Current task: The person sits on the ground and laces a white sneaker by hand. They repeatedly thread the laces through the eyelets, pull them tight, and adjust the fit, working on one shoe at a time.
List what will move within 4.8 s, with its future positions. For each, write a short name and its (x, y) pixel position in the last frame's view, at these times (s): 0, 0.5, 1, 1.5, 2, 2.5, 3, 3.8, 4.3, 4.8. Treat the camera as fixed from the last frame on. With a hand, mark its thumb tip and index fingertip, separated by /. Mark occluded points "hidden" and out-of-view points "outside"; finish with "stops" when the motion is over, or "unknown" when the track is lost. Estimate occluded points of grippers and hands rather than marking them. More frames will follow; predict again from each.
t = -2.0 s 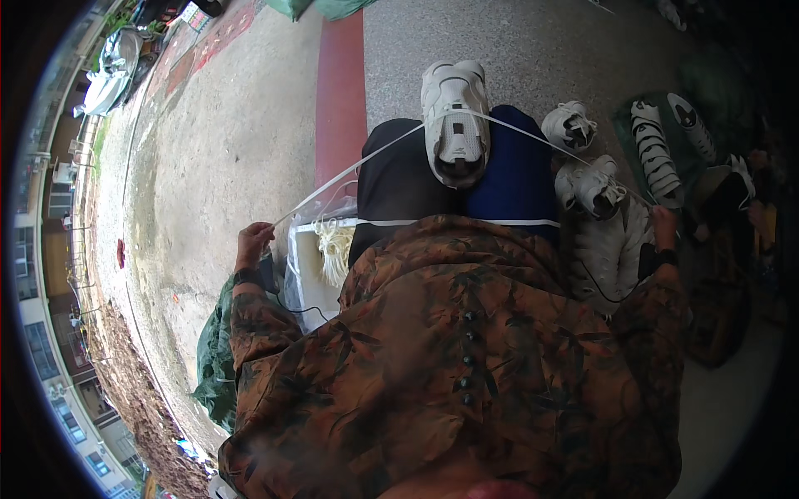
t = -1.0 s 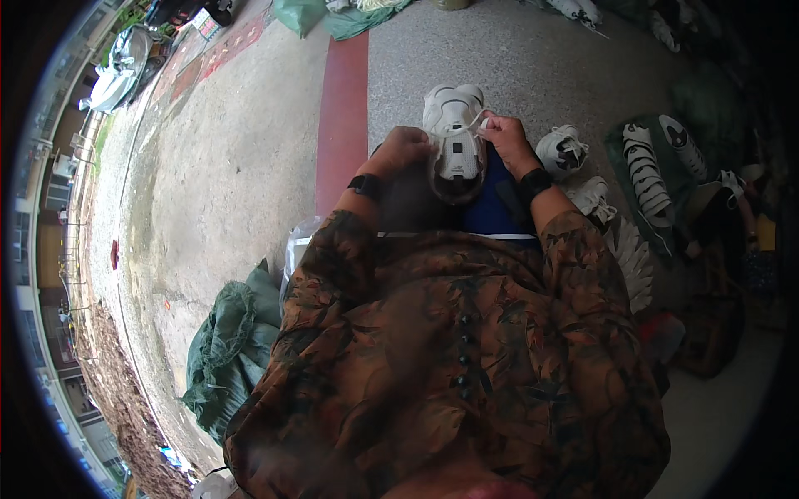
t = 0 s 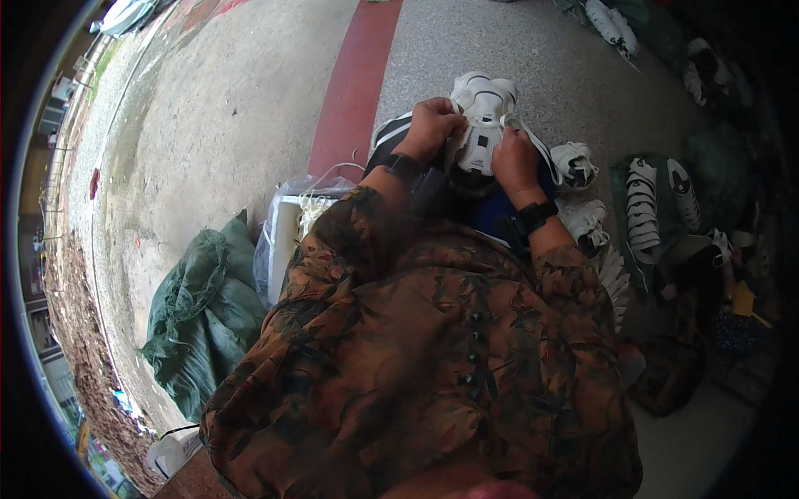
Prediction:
white sneaker: (481, 130) (482, 123) (480, 113) (480, 112) (488, 124) (493, 116) (491, 111) (485, 114) (485, 112) (486, 130)
white shoelace: (484, 122) (482, 121) (482, 119) (468, 119) (506, 124) (509, 122) (507, 122) (499, 126) (505, 125) (492, 123)
left hand: (465, 119)/(460, 118) (467, 122)/(462, 119) (475, 133)/(467, 127) (463, 133)/(461, 129) (483, 139)/(479, 137) (490, 134)/(485, 136) (489, 144)/(482, 139) (487, 136)/(483, 138) (491, 143)/(486, 138) (471, 113)/(465, 117)
right hand: (501, 142)/(505, 138) (489, 138)/(487, 128) (478, 130)/(480, 128) (470, 129)/(470, 128) (547, 132)/(547, 139) (541, 131)/(535, 138) (545, 133)/(541, 142) (500, 166)/(503, 169) (507, 161)/(509, 163) (552, 132)/(549, 144)

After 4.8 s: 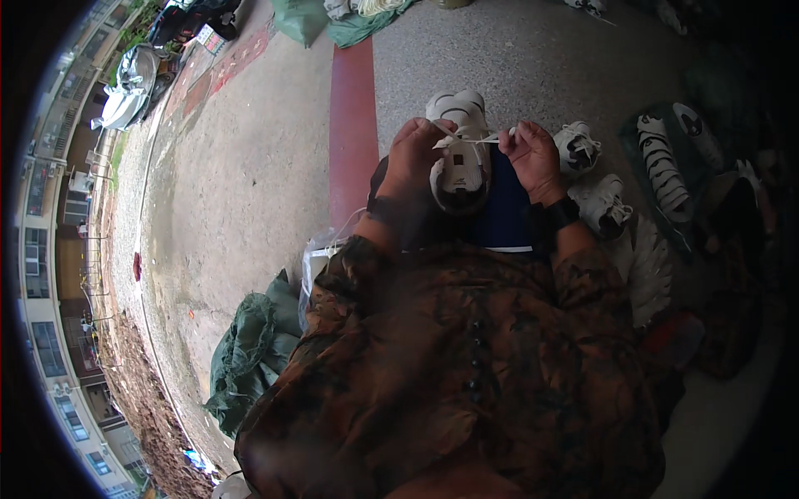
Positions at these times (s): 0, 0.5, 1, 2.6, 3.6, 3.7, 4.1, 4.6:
left hand: (440, 138)/(436, 143) (312, 193)/(312, 194) (434, 148)/(435, 145) (437, 143)/(437, 142) (384, 170)/(381, 168) (399, 162)/(396, 157) (441, 154)/(440, 155) (307, 231)/(307, 232)
right hand: (522, 128)/(523, 140) (608, 195)/(610, 201) (486, 130)/(483, 129) (491, 126)/(491, 132) (564, 168)/(565, 162) (543, 160)/(543, 150) (492, 144)/(496, 145) (628, 212)/(627, 213)

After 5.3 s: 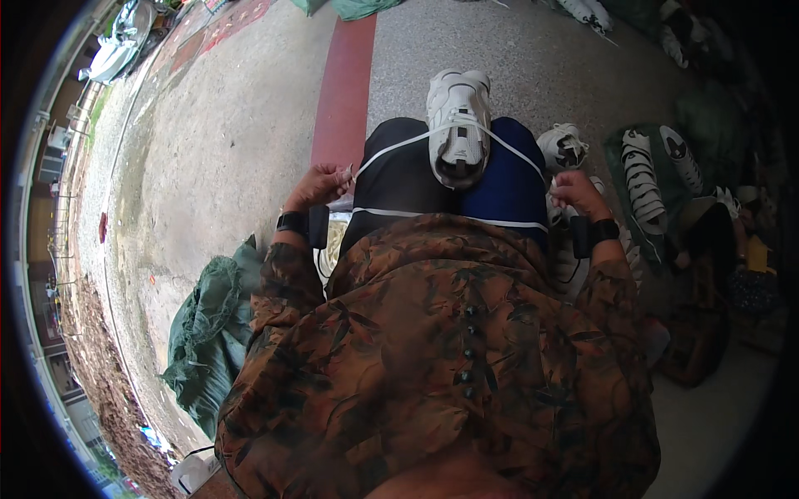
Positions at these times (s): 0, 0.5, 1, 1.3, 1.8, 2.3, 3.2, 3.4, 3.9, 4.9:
white shoelace: (461, 122) (466, 119) (467, 119) (467, 119) (465, 119) (445, 117) (469, 122) stops
left hand: (348, 171)/(347, 178) (438, 126)/(436, 130) (445, 120)/(445, 124) (445, 122)/(443, 124) (448, 122)/(441, 123) (449, 137)/(447, 130) (458, 135)/(459, 130) (470, 136)/(469, 133) (449, 157)/(450, 155) (453, 142)/(450, 139)
right hand: (552, 190)/(558, 193) (490, 126)/(496, 131) (487, 124)/(495, 128) (484, 137)/(489, 132) (483, 133)/(484, 130) (459, 133)/(461, 130) (483, 142)/(487, 140) (484, 142)/(486, 138) (486, 137)/(489, 139) (486, 126)/(483, 131)

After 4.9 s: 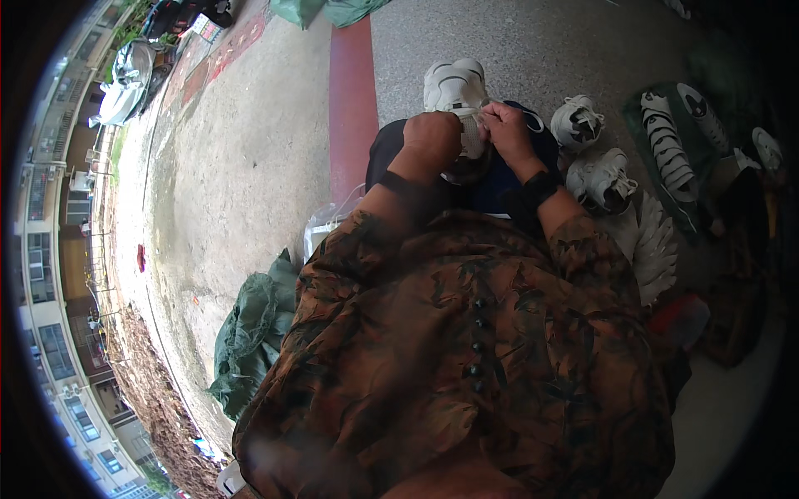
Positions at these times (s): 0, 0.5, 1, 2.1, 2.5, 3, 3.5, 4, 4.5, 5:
left hand: (451, 137)/(448, 134) (452, 128)/(450, 126) (450, 133)/(449, 133) (454, 103)/(455, 109) (441, 132)/(445, 137) (442, 135)/(445, 141) (457, 85)/(460, 89) (447, 133)/(436, 116) (448, 139)/(447, 130) (449, 139)/(448, 133)
right hand: (481, 115)/(478, 120) (480, 115)/(477, 121) (482, 117)/(478, 122) (479, 118)/(477, 123) (472, 123)/(476, 124) (471, 128)/(474, 128) (471, 124)/(471, 125) (473, 127)/(473, 123) stops

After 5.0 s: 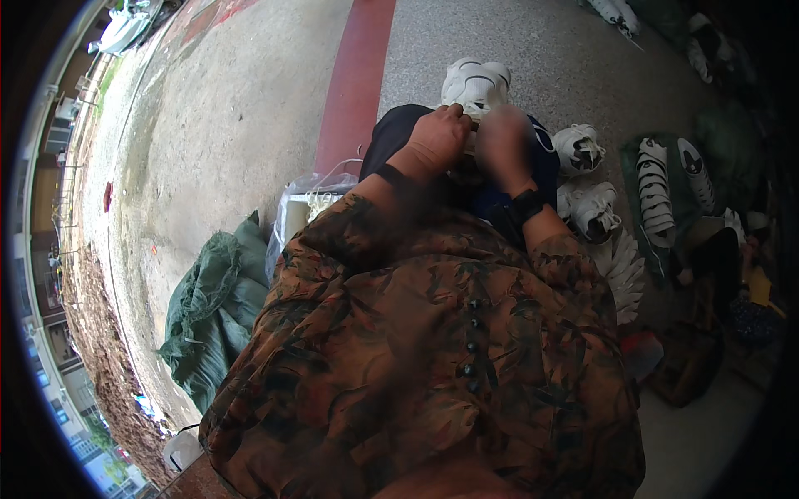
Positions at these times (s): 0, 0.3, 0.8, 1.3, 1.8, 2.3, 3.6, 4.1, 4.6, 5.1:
left hand: (462, 136)/(462, 130) (459, 133)/(456, 131) (465, 132)/(462, 127) (454, 129)/(450, 128) (289, 154)/(289, 154) (447, 127)/(443, 111) (450, 109)/(452, 120) (420, 112)/(413, 106) (456, 133)/(448, 121) (455, 124)/(449, 109)
right hand: (482, 133)/(485, 126) (480, 132)/(486, 127) (481, 127)/(489, 126) (489, 117)/(493, 114) (613, 190)/(613, 190) (502, 120)/(504, 116) (506, 137)/(509, 133) (562, 151)/(561, 145) (506, 140)/(512, 123) (499, 129)/(502, 119)

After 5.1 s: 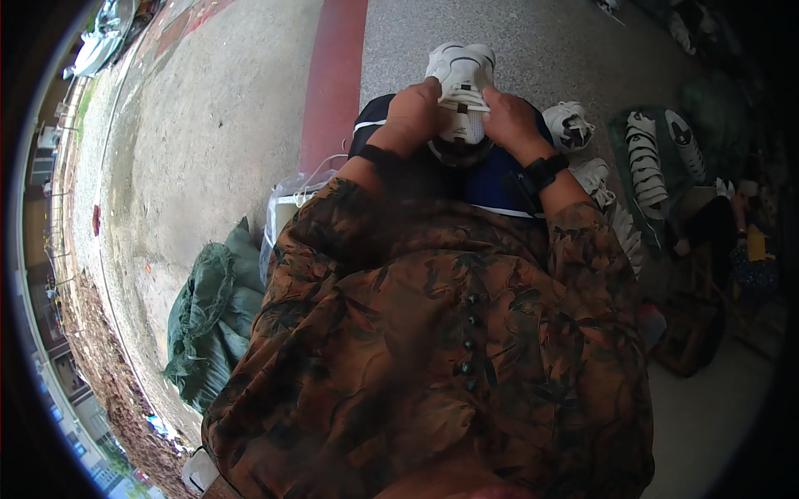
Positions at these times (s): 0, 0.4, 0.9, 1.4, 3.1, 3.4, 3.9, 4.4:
left hand: (442, 111)/(434, 96) (444, 116)/(435, 100) (445, 116)/(438, 100) (451, 116)/(449, 113) (446, 109)/(452, 101) (449, 103)/(448, 99) (452, 104)/(449, 100) (443, 96)/(445, 94)
right hand: (487, 113)/(490, 102) (480, 109)/(488, 107) (476, 104)/(486, 107) (478, 104)/(482, 104) (483, 107)/(472, 97) (480, 103)/(474, 98) (492, 97)/(482, 93) (476, 103)/(473, 95)

